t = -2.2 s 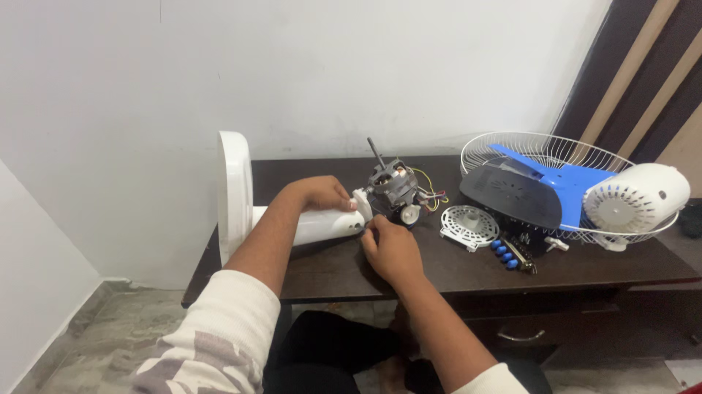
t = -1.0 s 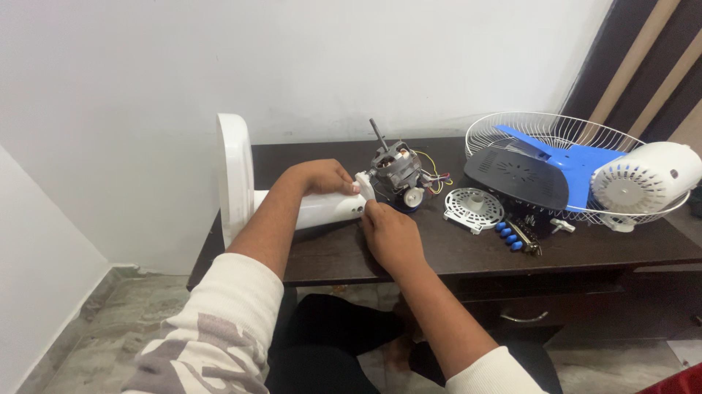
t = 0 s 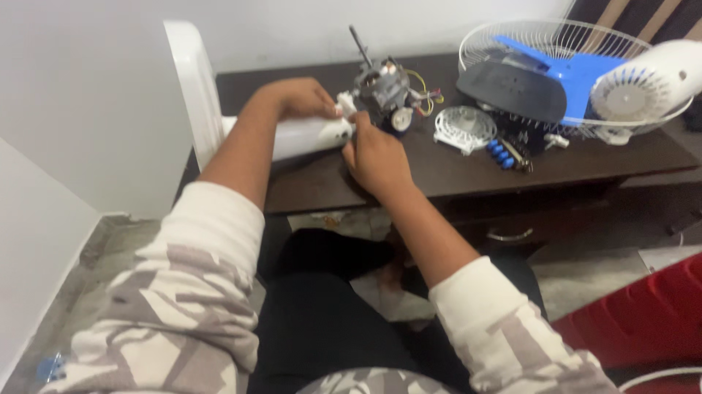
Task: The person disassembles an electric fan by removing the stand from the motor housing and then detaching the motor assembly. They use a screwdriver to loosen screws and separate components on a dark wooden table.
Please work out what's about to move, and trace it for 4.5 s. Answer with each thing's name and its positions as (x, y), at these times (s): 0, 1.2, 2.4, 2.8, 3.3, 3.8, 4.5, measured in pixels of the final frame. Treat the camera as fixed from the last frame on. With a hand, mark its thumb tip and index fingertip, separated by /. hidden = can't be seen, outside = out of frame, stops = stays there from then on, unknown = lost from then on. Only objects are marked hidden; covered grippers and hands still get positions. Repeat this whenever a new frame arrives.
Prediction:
left hand: (341, 116)/(336, 113) (340, 114)/(330, 114) (340, 118)/(329, 122) (340, 116)/(329, 121) (339, 120)/(330, 124) (338, 124)/(328, 129) (337, 125)/(329, 130)
right hand: (350, 142)/(355, 124) (351, 139)/(351, 136) (346, 139)/(355, 139) (348, 143)/(354, 138) (345, 143)/(349, 137) (348, 149)/(353, 146) (347, 143)/(355, 145)

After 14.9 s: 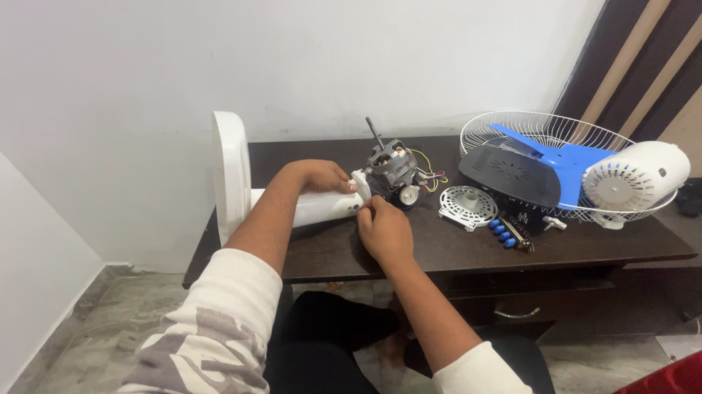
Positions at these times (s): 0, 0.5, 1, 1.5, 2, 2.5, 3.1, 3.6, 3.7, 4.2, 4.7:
left hand: (356, 189)/(350, 186) (352, 203)/(340, 196) (343, 216)/(339, 202) (343, 215)/(339, 202) (341, 216)/(338, 203) (342, 216)/(343, 201) (346, 215)/(344, 200) (363, 182)/(348, 188) (363, 174)/(346, 187) (349, 181)/(346, 186) (351, 183)/(344, 195)

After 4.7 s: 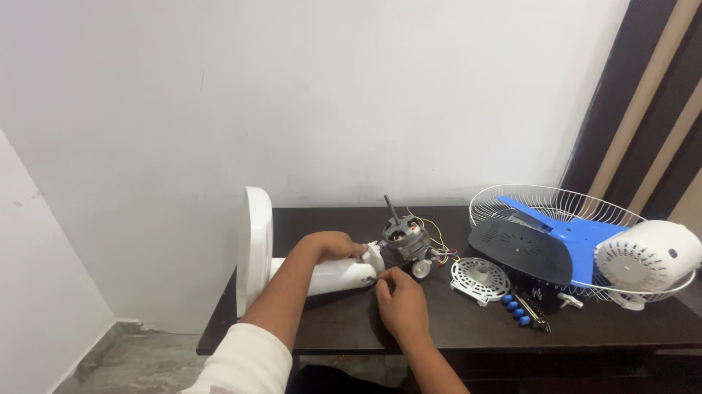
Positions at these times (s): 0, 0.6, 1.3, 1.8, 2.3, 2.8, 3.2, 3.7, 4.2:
white fan stand with base: (282, 271) (275, 270) (268, 255) (293, 256) (287, 261) (286, 260) (292, 238) (291, 258) (293, 263)
left hand: (365, 250)/(358, 261) (349, 292)/(347, 268) (355, 254)/(364, 231) (383, 262)/(393, 238) (371, 282)/(380, 256) (362, 280)/(360, 279) (362, 272)/(361, 271) (371, 281)/(363, 261) (371, 283)/(366, 269)
right hand: (381, 279)/(383, 279) (426, 272)/(419, 260) (418, 264)/(422, 260) (416, 263)/(404, 276) (400, 270)/(407, 274) (393, 271)/(403, 276) (384, 274)/(400, 278) (383, 277)/(394, 279) (394, 275)/(399, 278)

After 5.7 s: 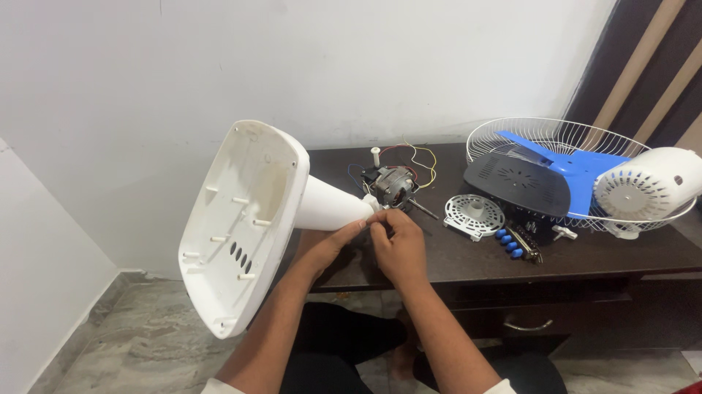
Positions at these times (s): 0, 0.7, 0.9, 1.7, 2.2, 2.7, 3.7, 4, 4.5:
white fan stand with base: (276, 216) (275, 217) (275, 216) (276, 208) (272, 195) (270, 191) (267, 194) (276, 202) (278, 202)
left hand: (360, 225)/(358, 218) (360, 226)/(357, 219) (360, 227)/(356, 219) (360, 226)/(356, 221) (357, 219)/(352, 216) (355, 213)/(350, 215) (332, 205)/(335, 206) (348, 214)/(339, 214) (355, 220)/(325, 178)
right hand: (376, 223)/(373, 220) (388, 221)/(374, 219) (386, 221)/(372, 219) (379, 222)/(369, 220) (377, 225)/(372, 226) (360, 228)/(366, 212) (357, 230)/(369, 198) (360, 225)/(371, 193) (361, 223)/(374, 186)

